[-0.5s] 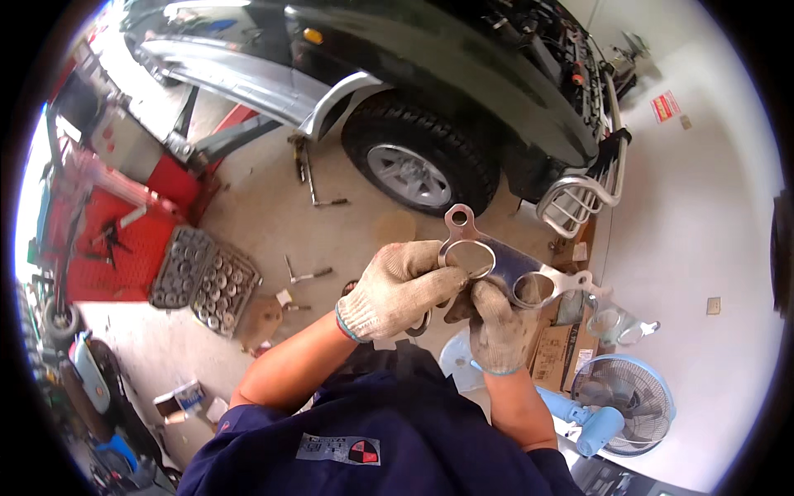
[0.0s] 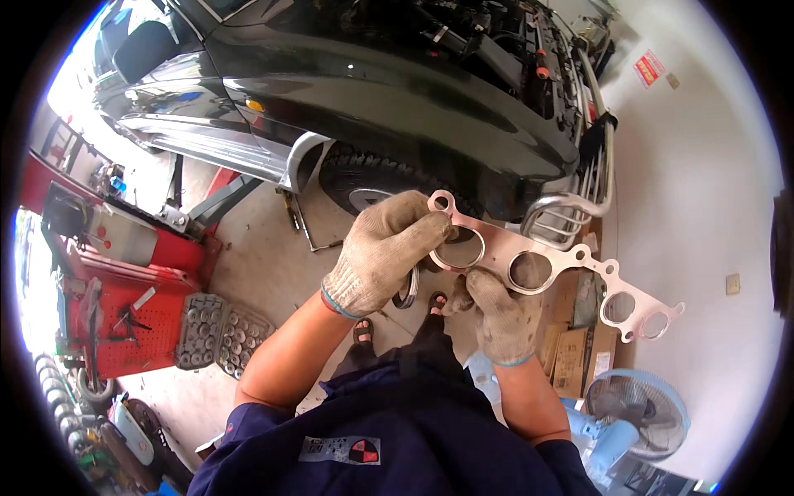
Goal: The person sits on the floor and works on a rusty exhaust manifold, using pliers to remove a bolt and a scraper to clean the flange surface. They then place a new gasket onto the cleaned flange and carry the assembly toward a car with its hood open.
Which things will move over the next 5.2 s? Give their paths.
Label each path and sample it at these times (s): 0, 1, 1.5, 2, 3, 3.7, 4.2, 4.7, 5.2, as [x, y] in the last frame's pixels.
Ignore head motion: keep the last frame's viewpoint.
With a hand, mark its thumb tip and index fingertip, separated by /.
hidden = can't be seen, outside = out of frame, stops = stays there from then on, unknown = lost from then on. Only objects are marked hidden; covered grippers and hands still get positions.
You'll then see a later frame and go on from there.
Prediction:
long metal manifold gasket: [558, 264] [579, 146] [555, 117] [561, 105] [552, 123] [556, 117] [562, 99] [562, 99] hidden
metal ring gasket: [458, 247] [516, 149] hidden hidden hidden hidden hidden hidden hidden
metal ring gasket: [406, 288] [492, 180] [436, 129] [451, 138] [476, 117] [453, 117] [495, 101] [475, 81] [384, 107]
small dark flange gasket: [459, 296] [552, 161] hidden hidden hidden hidden [551, 126] [484, 104] hidden
left hand: [440, 212]/[445, 228] [504, 151]/[502, 142] [459, 107]/[461, 102] [467, 114]/[465, 127] [487, 102]/[485, 115] [463, 98]/[464, 111] [498, 74]/[498, 86] [462, 86]/[457, 87] [378, 100]/[382, 118]
right hand: [473, 274]/[470, 254] [562, 145]/[551, 141] [538, 107]/[531, 101] [557, 101]/[558, 110] [559, 126]/[561, 130] [560, 116]/[566, 107] [560, 103]/[550, 104] [479, 80]/[475, 90] [390, 109]/[387, 118]

